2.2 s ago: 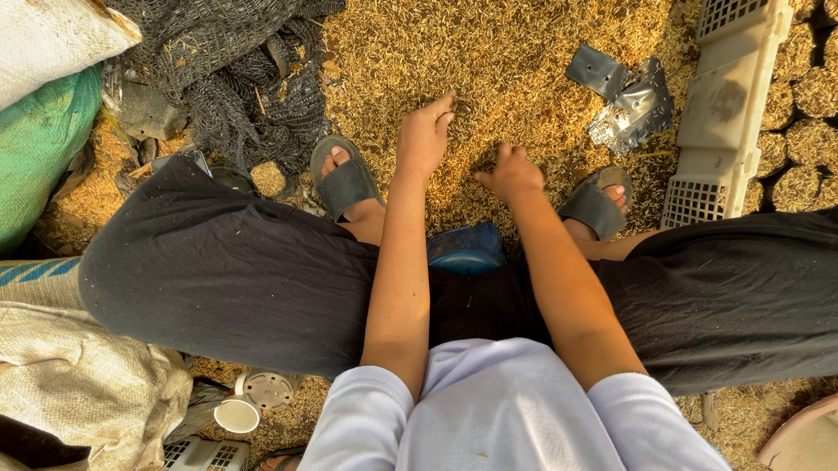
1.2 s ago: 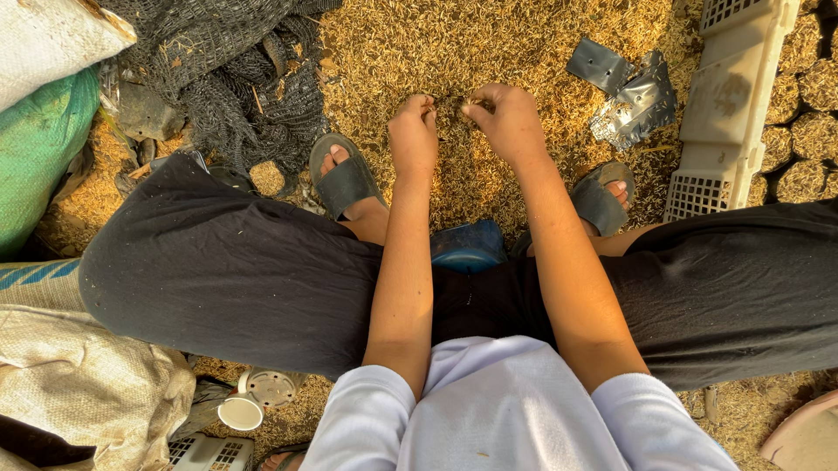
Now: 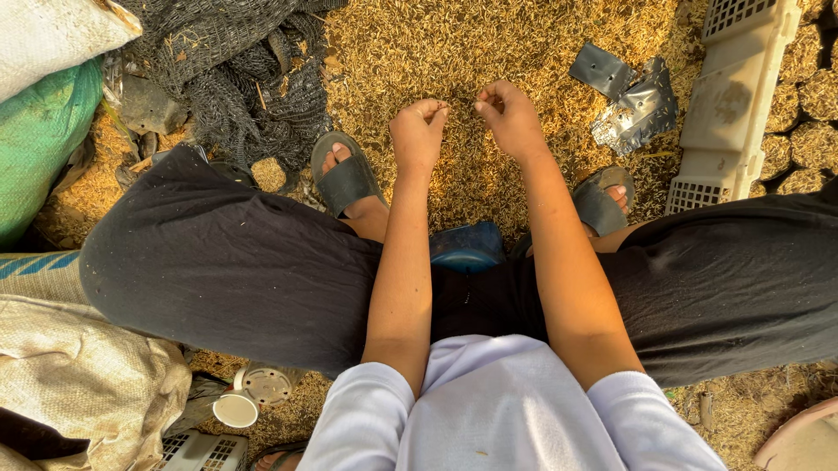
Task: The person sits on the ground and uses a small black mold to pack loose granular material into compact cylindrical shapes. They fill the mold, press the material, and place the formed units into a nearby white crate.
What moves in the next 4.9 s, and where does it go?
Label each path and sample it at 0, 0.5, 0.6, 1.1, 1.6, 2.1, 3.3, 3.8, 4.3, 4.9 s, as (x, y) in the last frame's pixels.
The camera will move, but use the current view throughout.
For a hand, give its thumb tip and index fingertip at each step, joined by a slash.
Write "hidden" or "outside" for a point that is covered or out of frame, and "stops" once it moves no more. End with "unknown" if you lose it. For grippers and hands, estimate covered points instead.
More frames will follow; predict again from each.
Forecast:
black planting bag filled with rice husks: (461, 118) (458, 122) (459, 121) (464, 121) (458, 123) (452, 126) stops
left hand: (444, 110)/(444, 103) (443, 119)/(435, 91) (446, 121)/(437, 94) (458, 115)/(445, 106) (438, 108)/(435, 109) (456, 132)/(465, 155) (432, 118)/(426, 132) (440, 114)/(431, 127) (439, 109)/(434, 128) (445, 118)/(436, 103)
right hand: (476, 107)/(481, 104) (474, 108)/(491, 97) (472, 108)/(493, 95) (473, 113)/(491, 93) (474, 119)/(481, 106) (461, 140)/(465, 132) (443, 161)/(445, 105) (452, 175)/(443, 119) (440, 182)/(446, 124) (446, 161)/(460, 110)

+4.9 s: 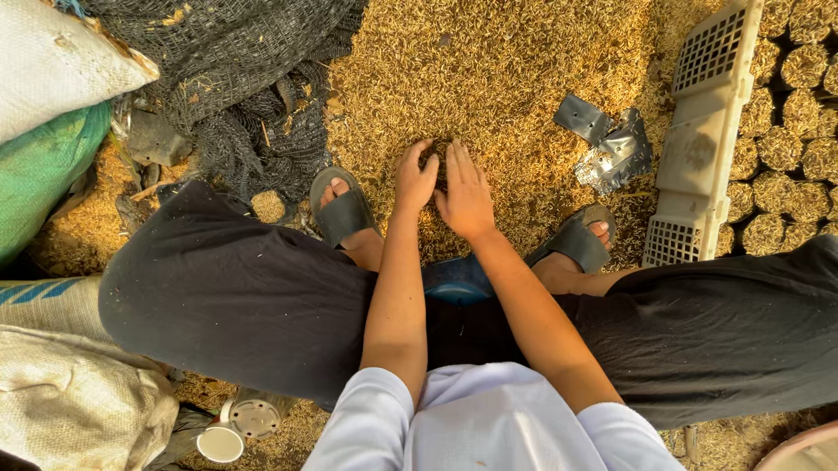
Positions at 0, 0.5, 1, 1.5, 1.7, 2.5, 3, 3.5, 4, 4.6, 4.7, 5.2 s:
black planting bag filled with rice husks: (439, 160) (435, 166) (441, 171) (447, 167) (446, 167) (450, 172) (446, 166) (451, 164) (447, 164) (450, 162) (448, 164) (456, 162)
left hand: (437, 154)/(429, 139) (442, 144)/(442, 146) (443, 150)/(441, 147) (423, 137)/(435, 135) (425, 145)/(425, 155) (454, 153)/(453, 149) (446, 154)/(448, 147) (447, 148)/(442, 143) (444, 172)/(413, 181) (454, 174)/(461, 187) (453, 174)/(457, 187) (453, 175)/(451, 185)
right hand: (438, 194)/(452, 147) (430, 204)/(439, 161) (447, 205)/(440, 168) (446, 184)/(466, 173) (457, 179)/(470, 161) (453, 213)/(452, 166) (435, 221)/(447, 170) (459, 170)/(451, 145) (467, 213)/(477, 172) (463, 158)/(464, 145) (457, 159)/(464, 152) (470, 158)/(481, 154)

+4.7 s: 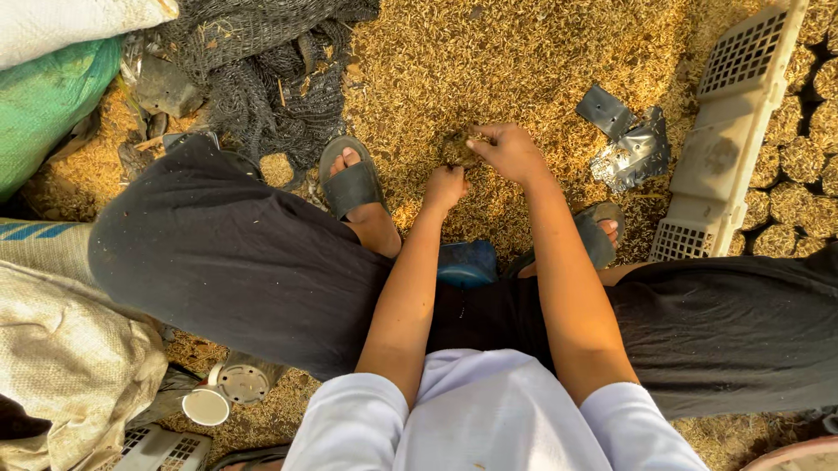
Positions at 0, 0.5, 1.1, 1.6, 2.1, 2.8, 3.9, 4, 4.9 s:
left hand: (463, 161)/(466, 174) (464, 161)/(460, 172) (465, 160)/(471, 185) (459, 165)/(457, 185) (461, 134)/(461, 123) (428, 137)/(412, 119) (451, 156)/(464, 140) (453, 152)/(466, 139) (422, 124)/(416, 109)
right hand: (470, 145)/(477, 138) (484, 145)/(495, 141) (475, 162)/(472, 159) (464, 171)/(459, 167) (458, 180)/(464, 143) (482, 155)/(485, 142) (480, 192)/(511, 188) (485, 191)/(508, 176) (463, 147)/(477, 139)

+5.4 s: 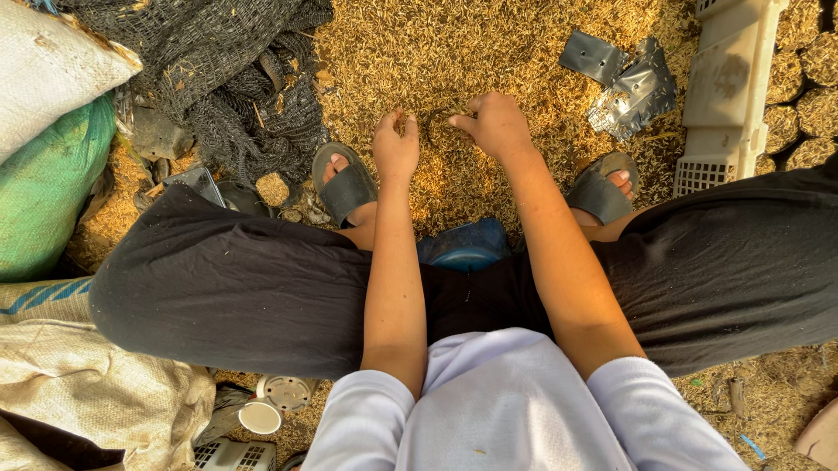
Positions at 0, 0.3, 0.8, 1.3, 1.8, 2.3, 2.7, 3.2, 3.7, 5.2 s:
black planting bag filled with rice husks: (440, 128) (447, 126) (450, 127) (457, 121) (453, 123) (444, 130) (451, 137) (436, 143) (521, 68) (798, 71)
left hand: (412, 113)/(398, 108) (420, 112)/(403, 106) (441, 118)/(429, 119) (464, 122)/(457, 147) (440, 116)/(442, 130) (445, 108)/(441, 110) (450, 110)/(445, 109) (432, 122)/(430, 120) (427, 78)/(437, 71) (382, 170)/(371, 162)
right hand: (452, 129)/(470, 127) (472, 125)/(464, 108) (470, 105)/(464, 107) (485, 98)/(477, 88) (472, 116)/(489, 79) (443, 179)/(440, 136) (451, 168)/(475, 119) (415, 170)/(436, 117) (507, 38)/(513, 30) (806, 57)/(816, 60)

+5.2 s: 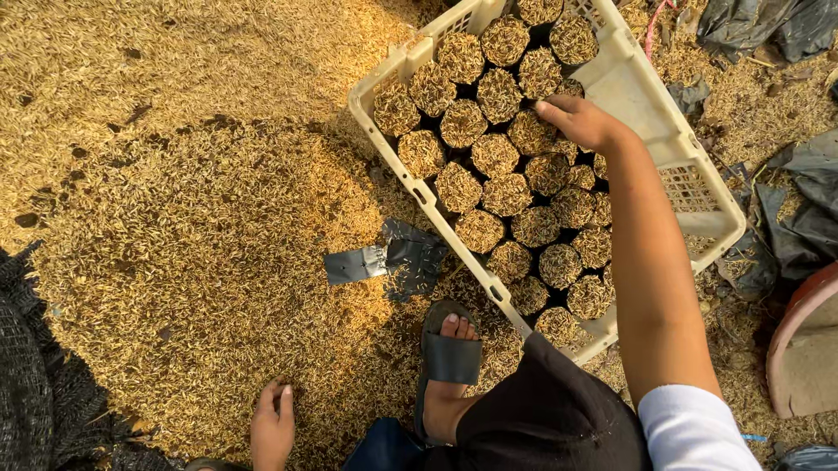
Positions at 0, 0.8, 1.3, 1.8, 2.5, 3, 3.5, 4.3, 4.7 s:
empty black plastic planting bag: hidden hidden hidden (417, 206) (185, 314) (279, 307) (273, 324) (305, 322) (302, 335)
left hand: (286, 386)/(277, 379) (292, 381)/(279, 374) (286, 378)/(282, 361) (296, 365)/(293, 362) (230, 350)/(229, 324) (268, 335)/(264, 326) (264, 340)/(257, 334) (302, 334)/(285, 322) (293, 348)/(269, 335)
right hand: (533, 109)/(546, 97) (508, 145)/(518, 110) (452, 205)/(451, 195) (434, 212)/(439, 205) (230, 323)/(249, 317) (291, 331)/(305, 319) (290, 324)/(296, 314) (319, 318)/(314, 302) (321, 326)/(305, 310)

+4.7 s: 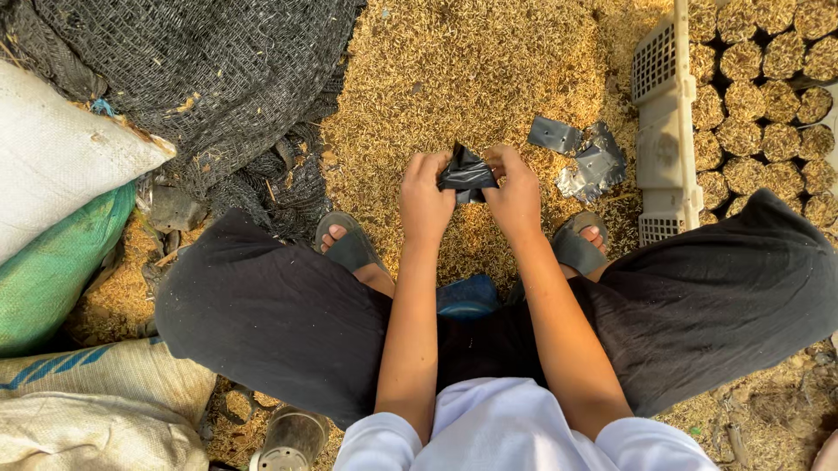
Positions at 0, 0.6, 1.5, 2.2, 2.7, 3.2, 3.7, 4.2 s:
empty black plastic planting bag: (466, 174) (460, 182) (479, 182) (506, 183) (485, 171) (474, 178) stops
left hand: (449, 181)/(445, 156) (437, 186)/(436, 170) (473, 184)/(454, 166) (499, 270)/(487, 246) (468, 189)/(452, 148) (452, 166)/(445, 168) (455, 184)/(443, 165) (458, 188)/(445, 164)
right hand: (482, 178)/(488, 152) (479, 190)/(477, 167) unknown

